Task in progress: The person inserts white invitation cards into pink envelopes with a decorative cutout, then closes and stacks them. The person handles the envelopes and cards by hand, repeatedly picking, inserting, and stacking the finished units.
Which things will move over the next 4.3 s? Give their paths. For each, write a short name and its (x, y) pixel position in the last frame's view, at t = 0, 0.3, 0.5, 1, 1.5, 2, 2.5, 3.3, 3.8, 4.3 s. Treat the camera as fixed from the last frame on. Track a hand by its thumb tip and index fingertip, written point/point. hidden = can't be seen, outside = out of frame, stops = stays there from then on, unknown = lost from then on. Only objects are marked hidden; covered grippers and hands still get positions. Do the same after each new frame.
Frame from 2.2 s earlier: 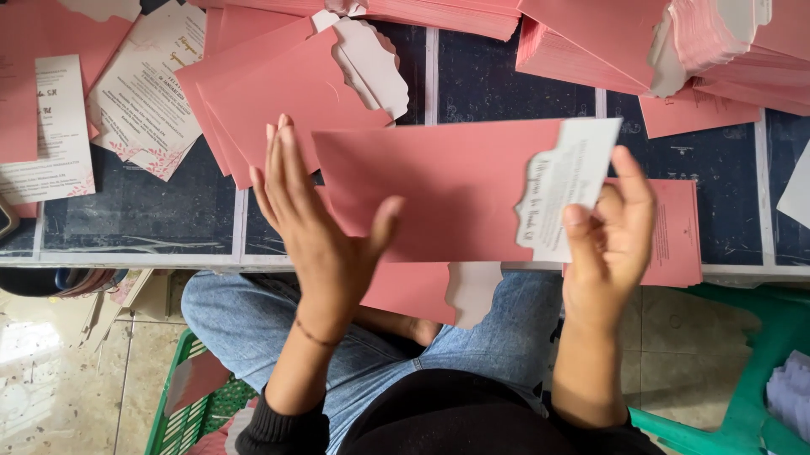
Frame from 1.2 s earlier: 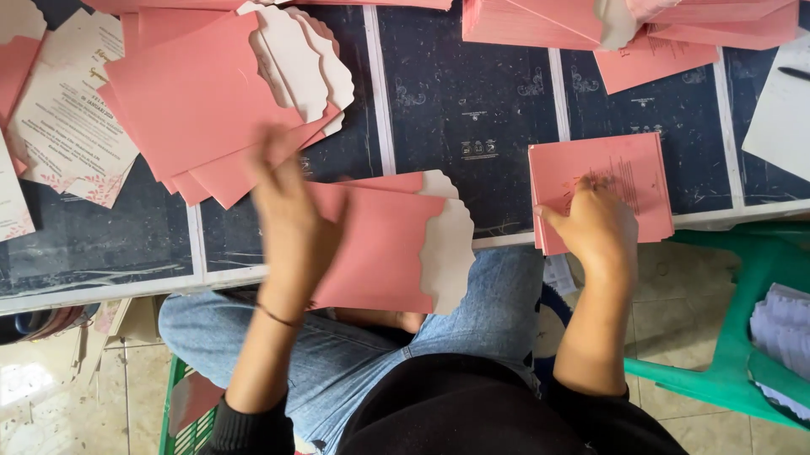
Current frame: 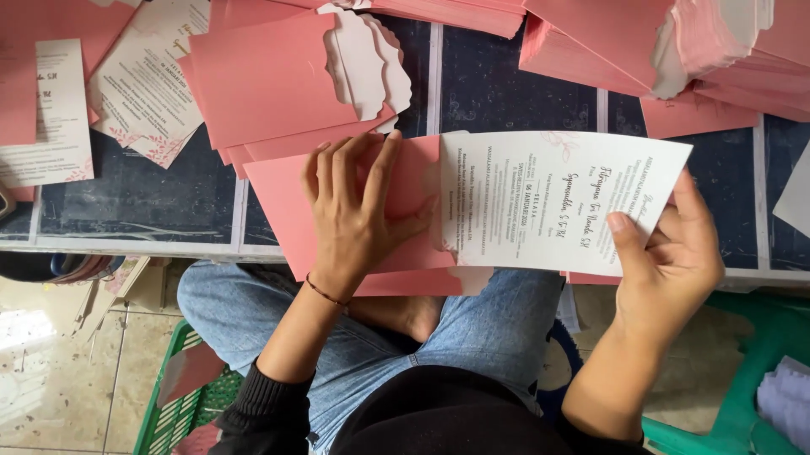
pink envelope: (361, 209) (368, 221) (385, 228) (461, 205) (313, 100) (304, 81) stops
white invitation card: (557, 202) (533, 214) (498, 220) (549, 200) hidden hidden hidden hidden hidden hidden
pink envelope: hidden hidden hidden (409, 237) (409, 237) (409, 237) (402, 222) (356, 220) (384, 221) (428, 178)
white invitation card: hidden (638, 238) (638, 238) (638, 238) (638, 238) (650, 216) (679, 172) (560, 179) hidden hidden
left hand: (433, 197)/(398, 136) (455, 210)/(417, 145) (471, 214)/(431, 149) (396, 211)/(346, 155) (230, 150)/(202, 103) (455, 232)/(404, 161) (448, 216)/(415, 160) (429, 210)/(385, 144) (461, 214)/(414, 146) (379, 195)/(289, 134)
right hand: (613, 221)/(677, 173) (575, 228)/(626, 175) (507, 233)/(545, 183) (544, 221)/(578, 181) (583, 224)/(644, 204) (574, 239)/(614, 212) (729, 229)/(786, 193) (620, 229)/(683, 177) (543, 225)/(587, 170) (560, 208)/(615, 154)

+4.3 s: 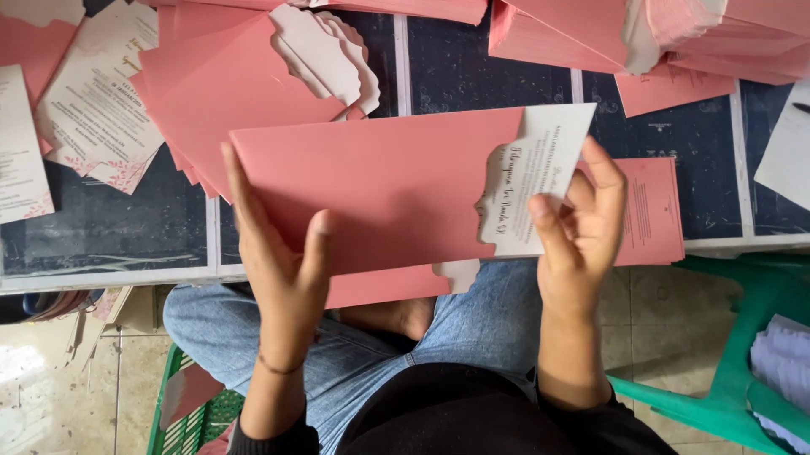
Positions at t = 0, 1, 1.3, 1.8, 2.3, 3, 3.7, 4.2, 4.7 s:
pink envelope: (386, 190) (248, 100) (248, 100) (248, 100) (248, 100) (248, 100) (248, 100) hidden hidden
pink envelope: (386, 283) (386, 283) (386, 283) (370, 233) (343, 227) (368, 236) (457, 191) (253, 101) (248, 106)
white invitation card: (639, 211) (615, 212) (623, 182) (572, 156) (538, 196) (507, 208) (539, 192) hidden hidden
white invitation card: hidden hidden hidden hidden hidden (657, 218) (657, 218) (657, 218) (631, 206)
left hand: (343, 209)/(239, 156) (315, 172)/(240, 120) (438, 236)/(389, 169) (423, 211)/(389, 154) (416, 197)/(376, 140) (433, 212)/(401, 153) (391, 211)/(319, 146) (164, 151)/(124, 98) (437, 229)/(384, 166)
right hand: (531, 205)/(581, 144) (554, 229)/(602, 203) (624, 221)/(620, 194) (626, 180)/(688, 133) (598, 207)/(659, 151) (547, 215)/(588, 155) (509, 208)/(534, 166) (541, 222)/(609, 196) (587, 228)/(594, 208)

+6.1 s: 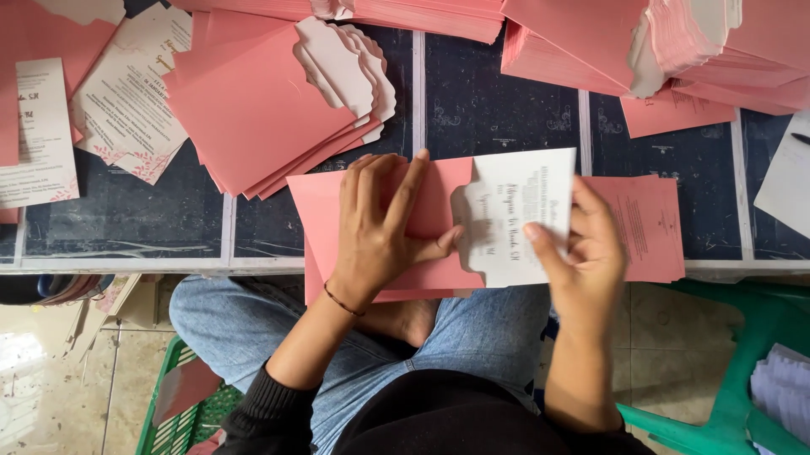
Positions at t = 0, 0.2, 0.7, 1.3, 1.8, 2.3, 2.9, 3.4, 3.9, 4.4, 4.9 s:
pink envelope: (390, 227) (409, 219) (453, 198) (275, 86) (292, 96) stops
white invitation card: (516, 217) (509, 211) (528, 187) hidden hidden hidden hidden hidden hidden hidden hidden
pink envelope: hidden hidden (409, 257) (409, 257) (409, 257) (394, 223) (353, 216) (360, 220) (344, 227) (343, 232) (360, 231)
white invitation card: (633, 227) (633, 227) (633, 227) (607, 225) (606, 191) (556, 173) (527, 205) (525, 213) (537, 210) (525, 222) (474, 219)
left hand: (463, 221)/(423, 153) (466, 234)/(402, 147) (356, 204)/(345, 161) (184, 86)/(84, 92) (437, 237)/(392, 171) (435, 209)/(398, 154) (417, 204)/(367, 149) (418, 219)/(363, 157) (417, 224)/(363, 165) (423, 222)/(367, 165) (410, 249)/(340, 168)
right hand: (530, 232)/(570, 177) (515, 231)/(565, 175) (516, 214)/(540, 167) (540, 244)/(597, 211) (610, 230)/(609, 211) (612, 192)/(688, 145) (588, 223)/(649, 169) (594, 231)/(651, 183) (604, 233)/(671, 192) (582, 240)/(641, 195) (476, 237)/(503, 195)

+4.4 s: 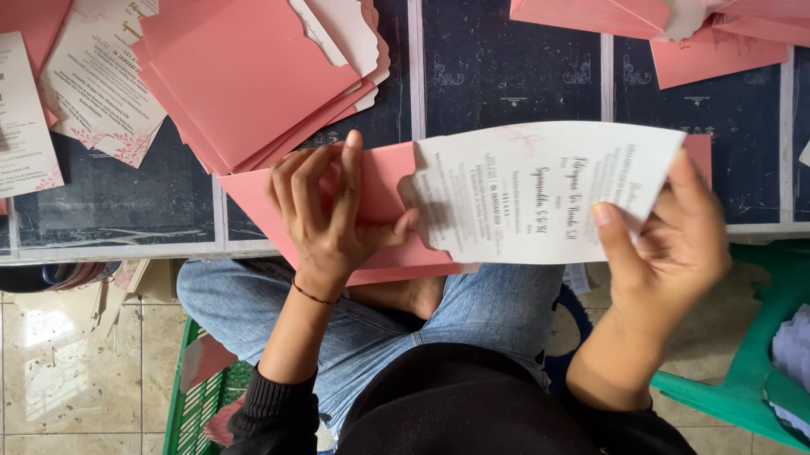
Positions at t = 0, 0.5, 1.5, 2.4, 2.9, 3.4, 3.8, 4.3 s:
pink envelope: (335, 212) (364, 208) (259, 65) stops
white invitation card: (538, 193) (471, 196) hidden hidden hidden hidden hidden hidden
pink envelope: hidden hidden (376, 221) (362, 194) (359, 195) (358, 196) (375, 199) (388, 196)
white invitation card: hidden (638, 181) (638, 181) (623, 163) (677, 172) (725, 169) (684, 153) (580, 127)
left hand: (423, 197)/(357, 136) (408, 229)/(326, 142) (169, 114)/(60, 84) (414, 184)/(374, 123) (406, 187)/(371, 135) (410, 187)/(372, 135) (420, 190)/(380, 135) (426, 192)/(388, 126)
right hand: (603, 211)/(676, 158) (482, 212)/(510, 165) (568, 193)/(622, 163) (616, 186)/(617, 166) (650, 211)/(654, 183) (712, 197)/(726, 188) (720, 191)/(760, 210) (659, 144)/(719, 103)

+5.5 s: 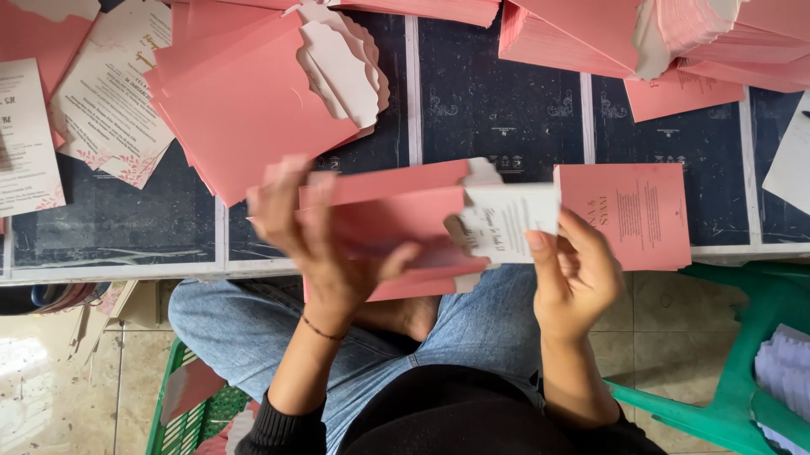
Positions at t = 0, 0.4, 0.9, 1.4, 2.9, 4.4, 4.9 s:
pink envelope: (386, 234) (409, 215) (437, 192) (218, 82) (254, 95) (254, 95) hidden
white invitation card: (506, 222) (519, 299) (539, 208) hidden hidden hidden hidden
pink envelope: (399, 177) (438, 146) (438, 146) (438, 146) (371, 204) (445, 178) (251, 97)
white invitation card: (626, 215) (626, 215) (626, 215) (626, 215) (564, 186) (511, 163) hidden
left hand: (418, 239)/(332, 173) (295, 208)/(273, 143) (326, 200)/(313, 153) (144, 140)/(119, 139) (429, 172)/(399, 104) (339, 205)/(332, 165) (159, 147)/(68, 107)
right hand: (533, 237)/(560, 213) (550, 273)/(542, 290) (540, 232)/(574, 214) (548, 213)/(611, 190) (638, 205)/(710, 155) (500, 192)/(513, 149) (548, 205)/(605, 181)

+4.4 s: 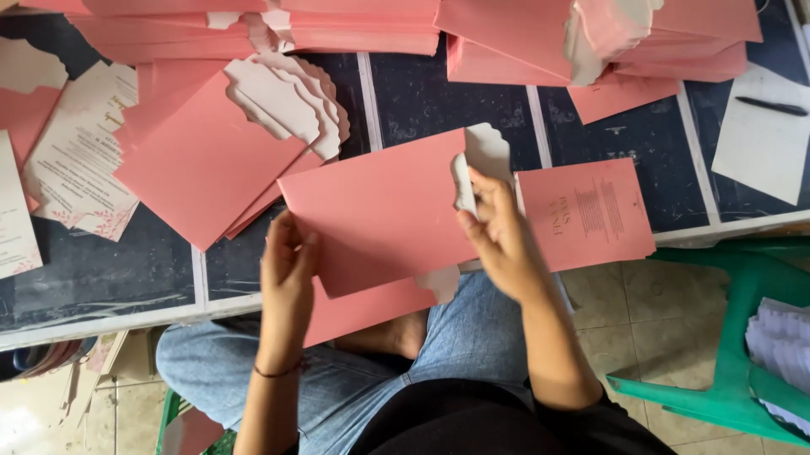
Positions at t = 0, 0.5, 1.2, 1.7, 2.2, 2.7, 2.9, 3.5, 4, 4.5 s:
pink envelope: (392, 209) (206, 156) (195, 158) (195, 158) (195, 158) (195, 158) (195, 158) (195, 158) hidden hidden
pink envelope: (373, 307) (373, 307) (335, 257) (315, 251) (285, 271) (348, 204) (330, 215) (410, 205) (193, 142) (203, 138)
white invitation card: (585, 215) (585, 215) (531, 165) (483, 209) (448, 226) (492, 184) (480, 188) (477, 199) hidden hidden
white invitation card: hidden hidden hidden hidden (556, 217) (556, 217) (556, 217) (556, 217) (556, 217) (566, 180)
left hand: (309, 242)/(299, 205) (129, 209)/(35, 185) (378, 220)/(346, 186) (376, 220)/(333, 172) (354, 201)/(351, 180) (261, 215)/(230, 180) (253, 218)/(227, 182) (341, 220)/(307, 182) (147, 182)/(65, 165) (426, 246)/(375, 185)
right hand: (457, 212)/(465, 171) (517, 217)/(567, 188) (610, 181)/(615, 150) (539, 217)/(572, 160) (498, 221)/(520, 167) (531, 203)/(571, 142) (512, 202)/(547, 140) (447, 237)/(473, 162) (514, 217)/(575, 185) (579, 220)/(577, 188)

